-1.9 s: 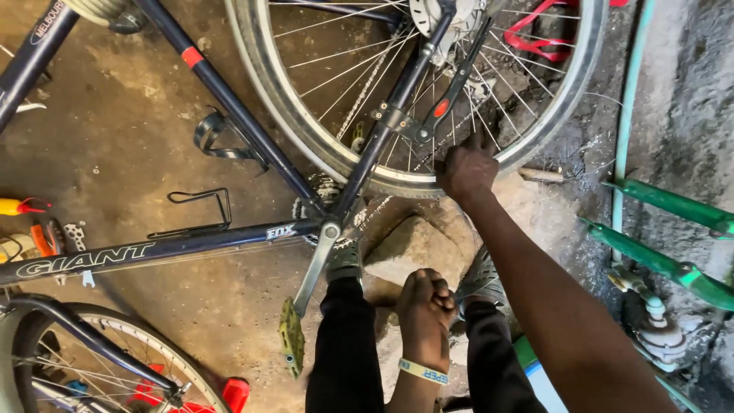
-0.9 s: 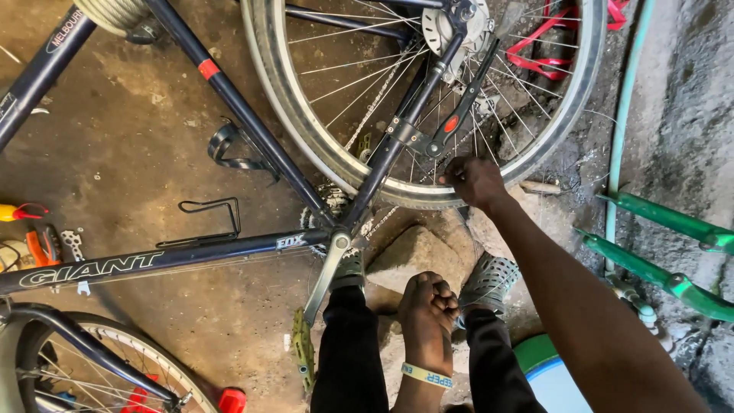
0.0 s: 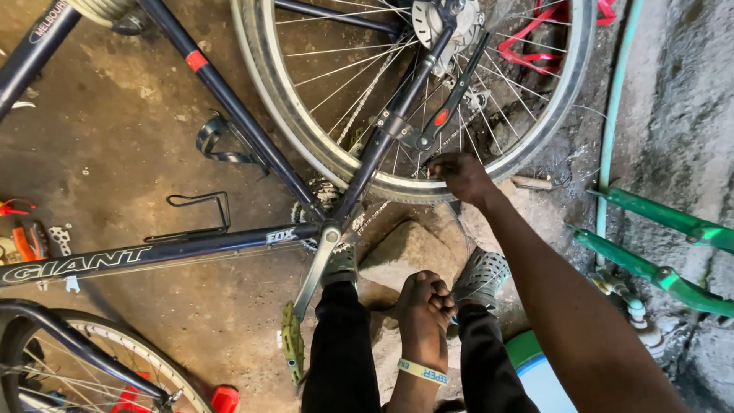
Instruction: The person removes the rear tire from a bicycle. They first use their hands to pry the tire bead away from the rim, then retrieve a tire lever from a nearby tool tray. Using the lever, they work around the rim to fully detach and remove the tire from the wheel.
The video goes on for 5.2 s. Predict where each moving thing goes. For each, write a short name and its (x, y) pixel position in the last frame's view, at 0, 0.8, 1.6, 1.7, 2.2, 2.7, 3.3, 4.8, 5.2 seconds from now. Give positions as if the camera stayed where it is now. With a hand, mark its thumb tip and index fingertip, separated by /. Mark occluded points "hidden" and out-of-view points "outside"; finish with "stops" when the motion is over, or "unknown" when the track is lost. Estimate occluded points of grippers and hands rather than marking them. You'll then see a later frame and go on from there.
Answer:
left hand: (427, 276)/(435, 281) (426, 278)/(435, 283) (425, 276)/(435, 281) (425, 274)/(436, 281) (428, 272)/(437, 277) (427, 272)/(439, 277) (424, 277)/(434, 280) (413, 289)/(423, 308) (412, 292)/(423, 309)
right hand: (434, 173)/(427, 168) (435, 173)/(423, 173) (428, 173)/(434, 174) (432, 176)/(429, 177) (432, 175)/(438, 172) (435, 169)/(429, 173) (458, 173)/(456, 176) (434, 183)/(438, 167) (448, 175)/(441, 174)

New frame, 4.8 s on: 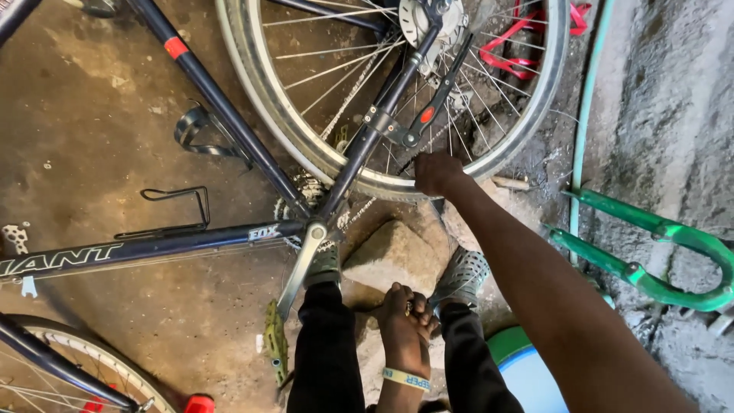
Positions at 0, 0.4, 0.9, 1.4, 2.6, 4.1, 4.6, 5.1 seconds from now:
left hand: (399, 283)/(409, 302) (398, 287)/(409, 303) (396, 290)/(410, 308) (404, 295)/(417, 312) (408, 297)/(420, 312) (405, 287)/(416, 303) (404, 285)/(416, 301) (395, 281)/(408, 283)
right hand: (419, 180)/(422, 165) (432, 173)/(425, 172) (418, 168)/(412, 165) (413, 173)/(415, 170) (423, 174)/(415, 168) (414, 172)/(410, 170) (419, 170)/(413, 172) (437, 161)/(433, 164)

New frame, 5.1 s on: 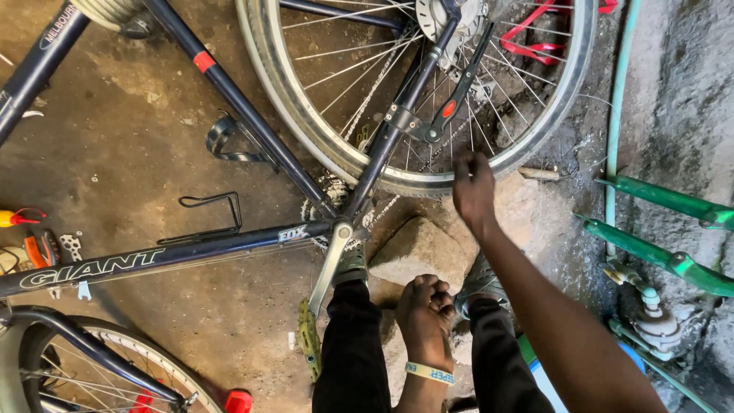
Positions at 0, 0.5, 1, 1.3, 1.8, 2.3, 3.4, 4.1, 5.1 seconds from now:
small metal valve parts: hidden hidden hidden hidden hidden hidden (571, 232) hidden (545, 213)
left hand: (422, 279)/(435, 281) (399, 281)/(415, 278) (466, 287)/(473, 281) (492, 298)/(491, 265) (426, 278)/(423, 268) (513, 294)/(511, 293) (548, 299)/(549, 298) (541, 212)/(549, 210) (423, 170)/(383, 167)
right hand: (460, 157)/(455, 160) (414, 301)/(400, 287) (479, 257)/(441, 257) (481, 247)/(460, 247) (477, 253)/(483, 256) (560, 258)/(557, 269) (570, 232)/(571, 224) (574, 228)/(568, 228) (464, 162)/(459, 158)

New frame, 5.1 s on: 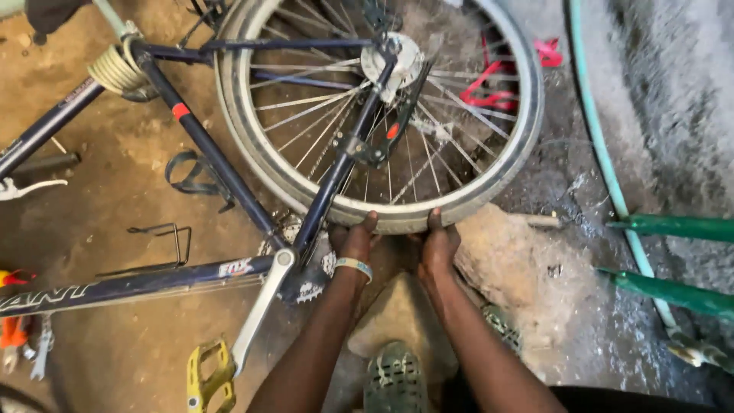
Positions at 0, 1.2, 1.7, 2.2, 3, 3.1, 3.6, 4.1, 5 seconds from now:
left hand: (381, 205)/(349, 214) (411, 208)/(397, 215) (377, 204)/(375, 220) (393, 212)/(368, 220) (384, 206)/(366, 214) (390, 206)/(373, 215) (390, 214)/(372, 219) (390, 205)/(378, 215) (368, 206)/(356, 223)
right hand: (436, 206)/(435, 209) (431, 204)/(437, 207) (437, 218)/(424, 226) (442, 199)/(444, 211) (447, 205)/(437, 215) (438, 209)/(426, 217) (425, 212)/(418, 224) (427, 210)/(413, 221) (471, 191)/(454, 204)

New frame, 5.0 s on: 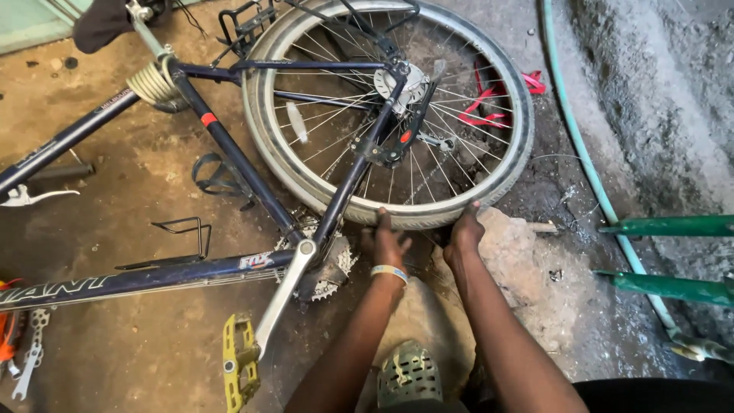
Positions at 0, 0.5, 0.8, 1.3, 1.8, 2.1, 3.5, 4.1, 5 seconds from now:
left hand: (383, 205)/(367, 229) (381, 203)/(362, 224) (414, 216)/(401, 228) (403, 209)/(384, 224) (406, 219)/(399, 229) (395, 213)/(369, 229) outside unknown
right hand: (476, 195)/(459, 211) (476, 198)/(459, 215) (449, 209)/(438, 222) (433, 212)/(426, 224) (452, 197)/(438, 213) (453, 205)/(437, 217) outside (85, 348)/(140, 330) outside

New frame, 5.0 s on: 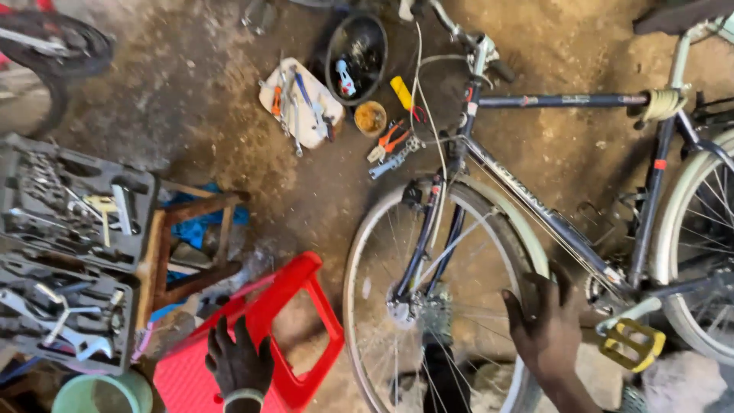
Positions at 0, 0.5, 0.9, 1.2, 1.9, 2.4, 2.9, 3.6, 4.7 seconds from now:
bicycle front wheel with fender: (430, 304) (427, 305) (432, 312) (433, 319) (428, 308) stops
red plastic stool: (252, 344) (247, 346) (246, 350) (246, 351) (250, 340) (244, 357) (250, 332) (237, 362) (288, 328)
left hand: (267, 337)/(238, 316) (261, 343)/(231, 319) (265, 353)/(233, 317) (281, 370)/(231, 335) (296, 385)/(225, 352) (295, 392)/(224, 358) (290, 351)/(275, 347) (175, 354)/(181, 331) outside
right hand: (501, 293)/(526, 273) (508, 289)/(525, 270) (508, 286)/(526, 270) (515, 292)/(533, 272) (490, 402)/(517, 391) outside/(390, 396) (287, 375)/(285, 385) (236, 388)/(265, 371) outside

